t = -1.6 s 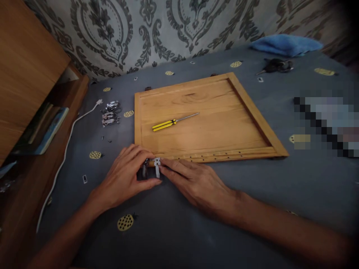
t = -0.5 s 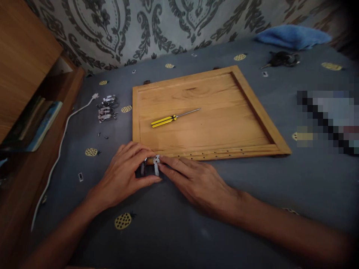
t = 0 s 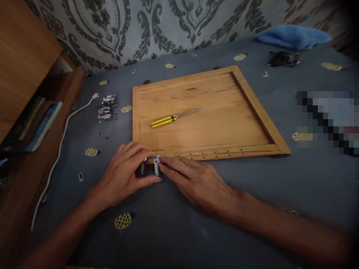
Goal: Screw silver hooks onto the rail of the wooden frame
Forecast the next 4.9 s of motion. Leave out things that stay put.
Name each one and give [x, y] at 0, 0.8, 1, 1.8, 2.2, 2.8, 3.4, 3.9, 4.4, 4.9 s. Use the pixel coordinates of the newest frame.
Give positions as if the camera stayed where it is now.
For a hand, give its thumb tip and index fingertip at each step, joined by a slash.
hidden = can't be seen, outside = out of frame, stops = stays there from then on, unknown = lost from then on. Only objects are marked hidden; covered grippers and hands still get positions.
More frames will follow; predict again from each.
left hand: [160, 176]/[158, 158] [159, 179]/[154, 159] [160, 178]/[155, 160] [160, 176]/[155, 159] [159, 175]/[156, 159] [154, 175]/[150, 148] [150, 180]/[147, 156] [142, 179]/[137, 157] [141, 181]/[142, 158] [142, 180]/[143, 159]

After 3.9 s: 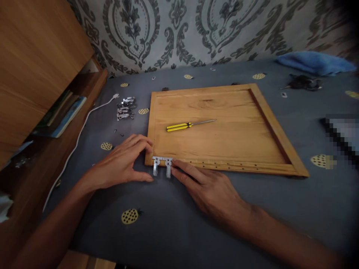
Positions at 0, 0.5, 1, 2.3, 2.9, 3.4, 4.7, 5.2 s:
left hand: [153, 178]/[152, 157] [152, 180]/[156, 158] [153, 179]/[156, 159] [170, 179]/[170, 162] stops

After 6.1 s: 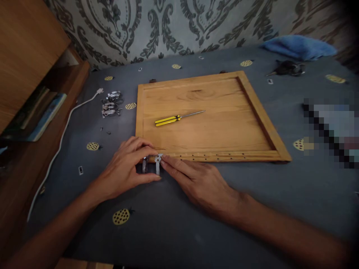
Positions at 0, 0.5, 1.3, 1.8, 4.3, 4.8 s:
right hand: [178, 171]/[162, 164] [177, 173]/[161, 163] [178, 172]/[161, 163] [178, 173]/[160, 163] [176, 177]/[156, 168] [176, 175]/[156, 168]

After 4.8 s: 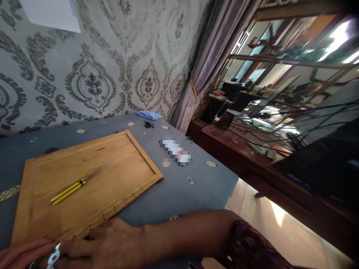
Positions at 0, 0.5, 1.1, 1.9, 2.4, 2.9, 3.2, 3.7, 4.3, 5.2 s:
right hand: [78, 256]/[55, 266] [80, 262]/[61, 258] [86, 251]/[61, 255] [88, 247]/[60, 258] [91, 245]/[60, 258] [89, 246]/[60, 257] [88, 247]/[61, 256] stops

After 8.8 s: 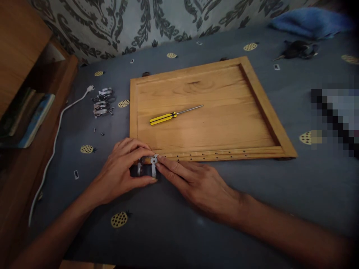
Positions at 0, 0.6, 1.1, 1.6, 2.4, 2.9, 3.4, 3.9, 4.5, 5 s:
left hand: [155, 174]/[156, 157] [154, 174]/[156, 157] [154, 178]/[156, 156] [154, 175]/[154, 158] [153, 177]/[153, 156] [153, 175]/[152, 160] [153, 175]/[152, 160] [154, 175]/[152, 160] [154, 175]/[152, 159] [97, 126]/[102, 125]
right hand: [175, 175]/[158, 167] [176, 175]/[157, 167] [174, 175]/[157, 167] [175, 176]/[156, 166] [175, 174]/[156, 167] [175, 174]/[156, 166] [177, 174]/[155, 166] [175, 173]/[156, 166] [175, 174]/[156, 167] [191, 173]/[155, 166]

